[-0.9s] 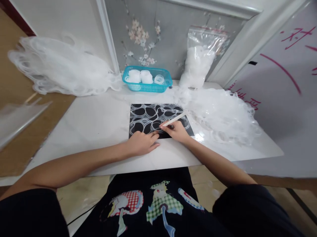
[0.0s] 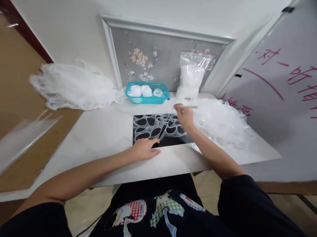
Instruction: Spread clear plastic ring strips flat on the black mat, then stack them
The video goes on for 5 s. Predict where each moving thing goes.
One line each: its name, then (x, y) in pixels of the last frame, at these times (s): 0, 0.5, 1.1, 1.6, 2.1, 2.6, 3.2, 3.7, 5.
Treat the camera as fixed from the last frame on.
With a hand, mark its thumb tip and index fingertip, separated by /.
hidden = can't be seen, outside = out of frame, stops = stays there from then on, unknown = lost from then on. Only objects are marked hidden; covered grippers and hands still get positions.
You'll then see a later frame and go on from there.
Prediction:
white flat stick tool: (187, 107) (205, 119) (184, 128) (186, 129) (197, 107) (204, 125) (197, 127) (251, 97) (245, 100)
left hand: (159, 151)/(159, 143) (166, 142)/(163, 138) (172, 147)/(170, 141) (173, 146)/(172, 140) (172, 145)/(170, 138) (182, 145)/(180, 140) (185, 144)/(182, 137) (180, 144)/(181, 137) (192, 93)/(198, 81)
right hand: (174, 112)/(170, 114) (187, 118)/(183, 120) (174, 133)/(171, 134) (174, 133)/(171, 134) (184, 114)/(179, 115) (190, 125)/(187, 126) (185, 130)/(182, 132) (226, 93)/(222, 93) (239, 98)/(237, 98)

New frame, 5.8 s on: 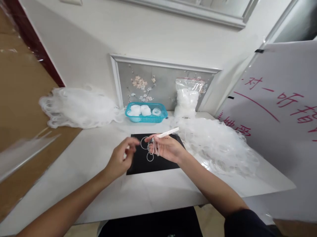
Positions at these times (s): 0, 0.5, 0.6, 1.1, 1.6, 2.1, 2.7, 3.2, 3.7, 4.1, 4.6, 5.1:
white flat stick tool: (167, 133) (138, 149) (142, 147) (160, 136) (174, 139) (167, 141) (167, 141) (167, 141) (167, 141) (167, 141) hidden hidden
bunch of clear plastic rings: (151, 147) (141, 165) (142, 163) (136, 153) (134, 159) (133, 161) (134, 167) (139, 157) (142, 156) (142, 113) hidden hidden
left hand: (133, 153)/(137, 150) (140, 173)/(151, 151) (142, 171)/(151, 152) (134, 148)/(135, 146) (137, 151)/(138, 147) (137, 154)/(136, 155) (135, 161)/(137, 162) (135, 155)/(138, 156) (138, 154)/(138, 152) (138, 144)/(139, 150) (139, 157)/(139, 157) (143, 159)/(142, 158)
right hand: (155, 138)/(150, 139) (143, 160)/(138, 161) (143, 157)/(138, 159) (152, 148)/(151, 147) (170, 139)/(173, 137) (138, 161)/(139, 163) (142, 156)/(139, 157) (134, 165)/(137, 163) (148, 159)/(147, 166) (138, 114)/(136, 113) (128, 118)/(131, 117) unknown

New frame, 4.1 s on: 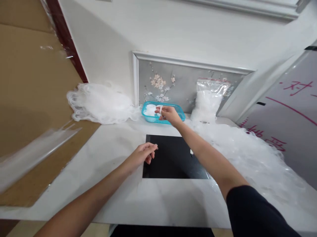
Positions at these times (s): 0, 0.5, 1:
left hand: (158, 145)/(158, 151) (158, 159)/(157, 159) (162, 162)/(159, 160)
right hand: (157, 113)/(154, 112) (144, 116)/(147, 115) unknown

